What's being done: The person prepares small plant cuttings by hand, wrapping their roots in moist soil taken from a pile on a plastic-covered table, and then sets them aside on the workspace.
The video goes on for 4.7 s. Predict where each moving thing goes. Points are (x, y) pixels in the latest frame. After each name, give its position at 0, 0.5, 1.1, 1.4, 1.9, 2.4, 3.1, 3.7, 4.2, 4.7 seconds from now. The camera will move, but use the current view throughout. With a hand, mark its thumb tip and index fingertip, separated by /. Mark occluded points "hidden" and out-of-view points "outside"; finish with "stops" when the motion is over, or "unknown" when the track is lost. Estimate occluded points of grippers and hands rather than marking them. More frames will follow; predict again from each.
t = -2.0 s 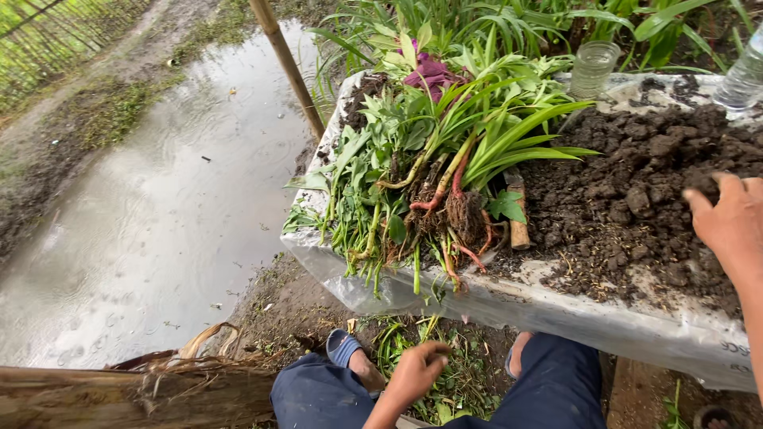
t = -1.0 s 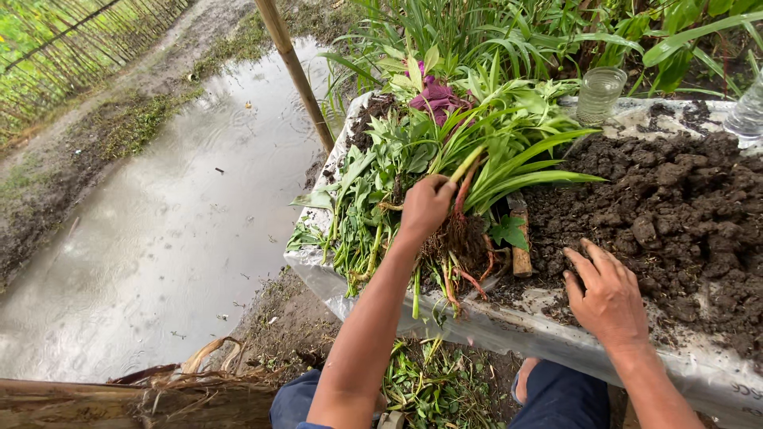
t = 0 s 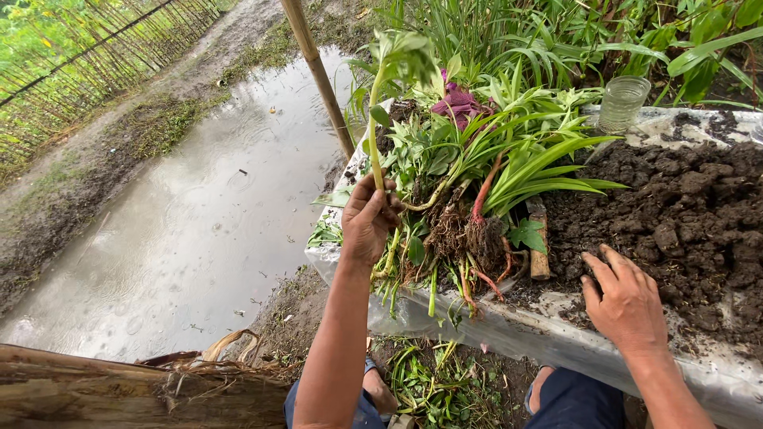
taro seedling with broad leaves and pale stem: hidden hidden hidden hidden hidden (462, 155) (463, 187) (470, 149) (437, 102) (399, 46)
leafy cutting with yellow-green stem and reddish root: (374, 113) (421, 88) (457, 140) (457, 143) (451, 159) stops
left hand: (381, 192)/(381, 174) (424, 161)/(422, 142) (426, 191)/(422, 177) (424, 191)/(418, 176) (464, 209)/(449, 205) (442, 170)/(443, 173) (428, 195)/(444, 195) (451, 163)/(452, 169) (404, 109)/(398, 114) (347, 38)/(339, 41)

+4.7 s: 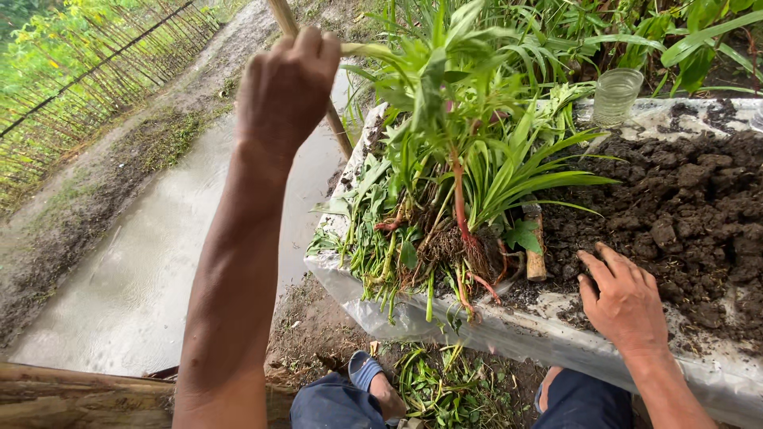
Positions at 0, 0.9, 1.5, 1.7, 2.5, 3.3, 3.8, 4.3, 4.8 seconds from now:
taro seedling with broad leaves and pale stem: (379, 52) (372, 53) (409, 129) (415, 176) (405, 221) (403, 248) (414, 248) (411, 250) (420, 253)
left hand: (327, 47)/(318, 51) (315, 77)/(320, 82) (398, 194)/(410, 189) (410, 240)/(418, 233) (408, 286)/(416, 281) (408, 310)/(414, 299) (416, 311)/(422, 300) (415, 315)/(420, 303) (422, 318)/(428, 307)
right hand: (583, 283)/(581, 252) (584, 282)/(581, 251) (586, 273)/(593, 243) (587, 269)/(600, 247) (673, 229)/(707, 220) (697, 253)/(691, 219) (690, 279)/(692, 238) (735, 276)/(740, 236) (705, 259)/(711, 219)

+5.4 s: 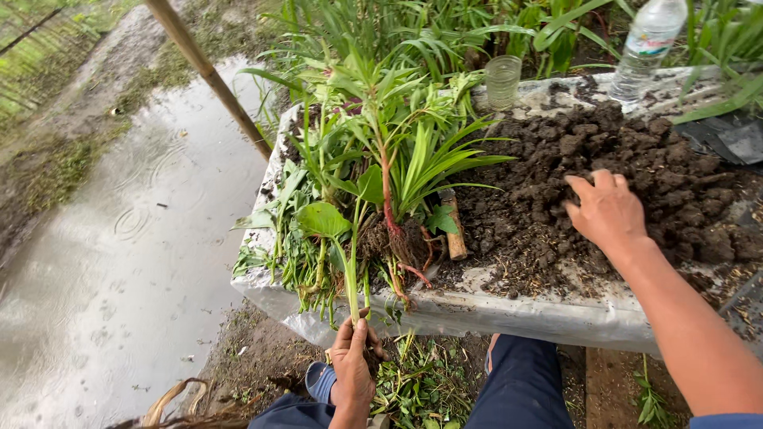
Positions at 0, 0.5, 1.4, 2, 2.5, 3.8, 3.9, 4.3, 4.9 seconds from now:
taro seedling with broad leaves and pale stem: (349, 260) (340, 263) (343, 259) (341, 248) (341, 260) (340, 206) (342, 202) (364, 205) (354, 224)
clump of moist dark soil: hidden (598, 182) (601, 204) (568, 210) (569, 247) (512, 258) (514, 261) (475, 277) (413, 277)
left hand: (363, 324)/(367, 309) (354, 327)/(359, 315) (358, 326)/(362, 314) (354, 316)/(358, 300) (356, 327)/(360, 310) (367, 266)/(367, 265) (367, 257)/(371, 261) (383, 257)/(400, 252) (374, 272)/(387, 264)
right hand: (565, 205)/(569, 176) (584, 196)/(583, 174) (598, 178)/(590, 191) (555, 214)/(557, 199) (570, 217)/(560, 253) (504, 252)/(500, 232) (501, 252)/(495, 239) (471, 253)/(460, 275) (414, 294)/(421, 263)

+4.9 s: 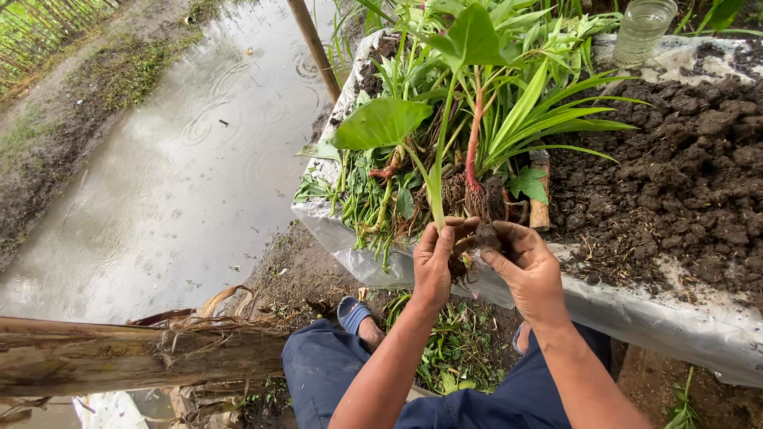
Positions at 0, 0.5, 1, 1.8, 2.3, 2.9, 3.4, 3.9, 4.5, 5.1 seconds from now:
taro seedling with broad leaves and pale stem: (434, 170) (422, 167) (425, 164) (398, 161) (409, 149) (422, 169) (431, 155) (427, 163) (445, 165) (454, 179)
clump of moist dark soil: (486, 238) (460, 244) (458, 246) (451, 237) (457, 240) (460, 250) (452, 249) (449, 256) hidden hidden
left hand: (446, 225)/(460, 220) (439, 222)/(454, 211) (439, 223)/(455, 214) (454, 222)/(444, 212) (427, 223)/(447, 202) (450, 232)/(458, 223) (431, 221)/(466, 232) (439, 225)/(453, 246) (462, 241)/(466, 250) (464, 250)/(453, 225)
right hand: (484, 257)/(497, 226) (464, 260)/(465, 233) (468, 266)/(468, 234) (463, 257)/(461, 241) (453, 267)/(470, 223) (457, 264)/(468, 227) (449, 267)/(453, 233) (448, 268)/(450, 246) (451, 271)/(454, 248) (448, 267)/(449, 243)

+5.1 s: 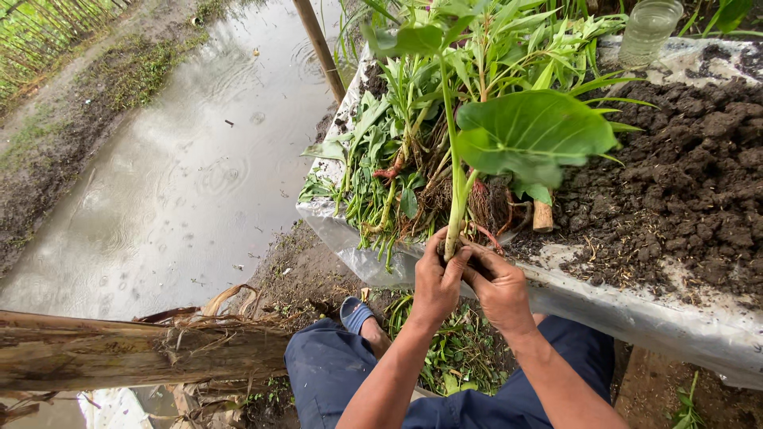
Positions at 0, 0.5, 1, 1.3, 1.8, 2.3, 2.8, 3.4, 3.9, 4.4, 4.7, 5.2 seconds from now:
taro seedling with broad leaves and pale stem: (458, 179) (448, 166) (445, 166) (454, 174) (403, 161) (415, 167) (404, 176) (415, 171) (413, 169) (399, 183) (409, 190) (390, 205)
clump of moist dark soil: hidden hidden hidden hidden hidden (678, 175) (684, 185) (543, 240) (455, 251) (637, 218) (633, 239) (640, 260)
left hand: (466, 249)/(456, 224) (454, 232)/(470, 243) (458, 233)/(468, 232) (434, 237)/(465, 251) (411, 232)/(430, 241) (421, 235)/(441, 245) (413, 242)/(431, 251) (419, 230)/(447, 236) (439, 232)/(458, 224) (417, 247)/(432, 239) (424, 257)/(439, 252) (407, 268)/(422, 261)
right hand: (451, 266)/(452, 242) (447, 274)/(446, 252) (449, 272)/(443, 251) (445, 279)/(441, 257) (645, 199)/(678, 154) (669, 181)/(680, 163) (675, 182)/(677, 165) (538, 266)/(549, 219) (455, 265)/(460, 233) (668, 196)/(637, 182) (650, 225)/(631, 210) (692, 229)/(639, 259)

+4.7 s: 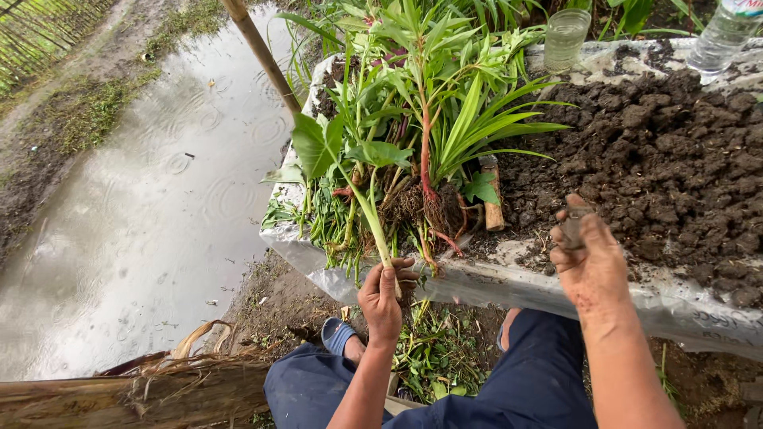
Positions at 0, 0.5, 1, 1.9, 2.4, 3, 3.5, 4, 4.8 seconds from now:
taro seedling with broad leaves and pale stem: (366, 206) (349, 223) (356, 224) (352, 216) (358, 215) (350, 219) (309, 225) (304, 238) (300, 246)
clump of moist dark soil: (575, 230) (582, 249) (580, 223) (544, 241) (400, 286) (400, 284) (386, 282) (390, 288) (394, 297)
left hand: (388, 269)/(403, 263) (372, 282)/(387, 274) (378, 284)/(393, 276) (372, 277)/(392, 271) (380, 277)/(398, 265) (373, 279)/(396, 258) (386, 272)/(383, 265) (383, 273)/(383, 274) (363, 275)/(388, 278)
right hand: (586, 215)/(570, 203) (620, 215)/(582, 248) (598, 206)/(579, 200) (562, 221)/(534, 217) (406, 299)/(404, 273) (412, 304)/(407, 275) (403, 300)/(400, 271) (396, 313)/(402, 281) (403, 316)/(410, 288)

